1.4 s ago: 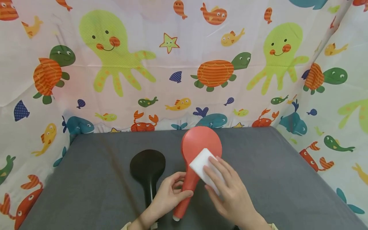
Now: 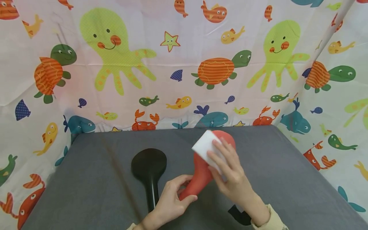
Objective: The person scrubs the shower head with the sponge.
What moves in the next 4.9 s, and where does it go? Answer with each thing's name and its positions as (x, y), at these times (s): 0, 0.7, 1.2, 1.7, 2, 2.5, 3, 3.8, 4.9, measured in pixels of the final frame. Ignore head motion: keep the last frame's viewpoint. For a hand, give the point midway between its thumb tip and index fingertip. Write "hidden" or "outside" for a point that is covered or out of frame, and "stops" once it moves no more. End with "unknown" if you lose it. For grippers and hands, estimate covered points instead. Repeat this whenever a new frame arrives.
coral red shower head: (204, 170) (203, 156) (207, 169) (196, 152) (200, 163) (195, 165) (196, 163) (198, 168) (204, 173)
white sponge: (210, 150) (195, 174) (236, 131) (199, 170) (225, 135) (210, 159) (228, 141) (225, 154) (232, 134)
left hand: (200, 187) (197, 182) (200, 185) (195, 178) (197, 180) (196, 179) (197, 183) (197, 186) (194, 185)
right hand: (211, 160) (199, 182) (233, 139) (202, 179) (224, 146) (210, 169) (227, 151) (225, 160) (238, 135)

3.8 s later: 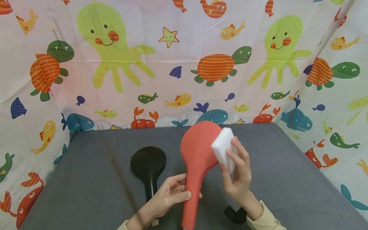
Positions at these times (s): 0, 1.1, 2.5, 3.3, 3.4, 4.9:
coral red shower head: (197, 165) (203, 170) (199, 164) (197, 164) (198, 164) (193, 157)
white sponge: (225, 149) (232, 131) (228, 141) (210, 145) (222, 139) (231, 145)
left hand: (197, 183) (194, 182) (186, 174) (183, 173) (184, 173) (190, 169)
right hand: (225, 157) (238, 132) (234, 137) (209, 153) (219, 145) (233, 143)

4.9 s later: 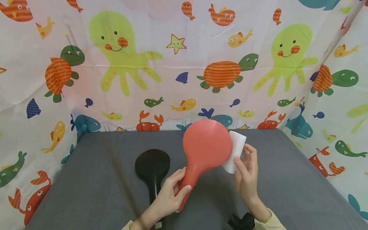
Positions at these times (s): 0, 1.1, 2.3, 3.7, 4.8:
coral red shower head: (198, 162) (200, 179) (205, 177) (193, 167) (188, 160)
white sponge: (235, 152) (208, 163) (215, 143) (204, 162) (193, 182)
left hand: (194, 175) (202, 187) (203, 192) (194, 178) (188, 174)
right hand: (238, 150) (207, 172) (212, 148) (204, 164) (195, 187)

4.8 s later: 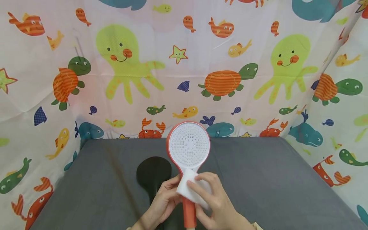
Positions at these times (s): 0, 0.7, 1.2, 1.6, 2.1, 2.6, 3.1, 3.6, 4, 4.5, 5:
coral red shower head: (189, 165) (188, 165) (185, 167) (184, 167) (186, 172) (179, 168) (178, 169) (179, 168) (180, 164) (176, 166) (179, 166)
white sponge: (193, 187) (192, 189) (191, 204) (195, 190) (203, 186) (188, 203) (188, 188) (178, 218) (194, 173) (179, 219) (183, 190)
left hand: (189, 179) (189, 180) (187, 176) (187, 174) (190, 180) (182, 173) (181, 171) (183, 174) (188, 181) (179, 170) (182, 176)
right hand: (194, 192) (193, 195) (192, 207) (198, 187) (205, 178) (190, 204) (189, 195) (181, 222) (193, 184) (181, 224) (183, 198)

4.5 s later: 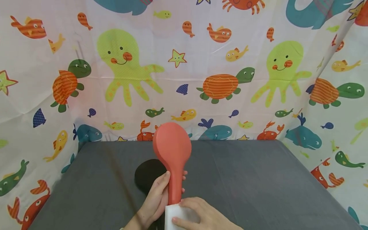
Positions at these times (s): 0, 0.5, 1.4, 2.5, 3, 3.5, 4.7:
white sponge: (178, 218) (182, 189) (183, 191) (183, 209) (184, 189) (192, 185) (188, 207)
right hand: (180, 223) (183, 196) (185, 200) (184, 213) (185, 195) (194, 185) (188, 212)

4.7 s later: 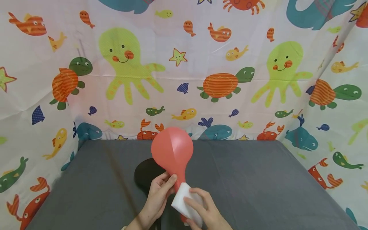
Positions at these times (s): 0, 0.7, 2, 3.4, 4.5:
coral red shower head: (177, 169) (194, 173) (195, 180) stops
black shower head: (147, 181) (147, 181) (147, 181) (155, 186) (184, 167)
white sponge: (187, 203) (232, 203) (228, 202) (226, 203) (178, 188)
left hand: (181, 173) (197, 174) (195, 181) (157, 196) (179, 197)
right hand: (188, 208) (229, 199) (225, 203) (223, 205) (180, 196)

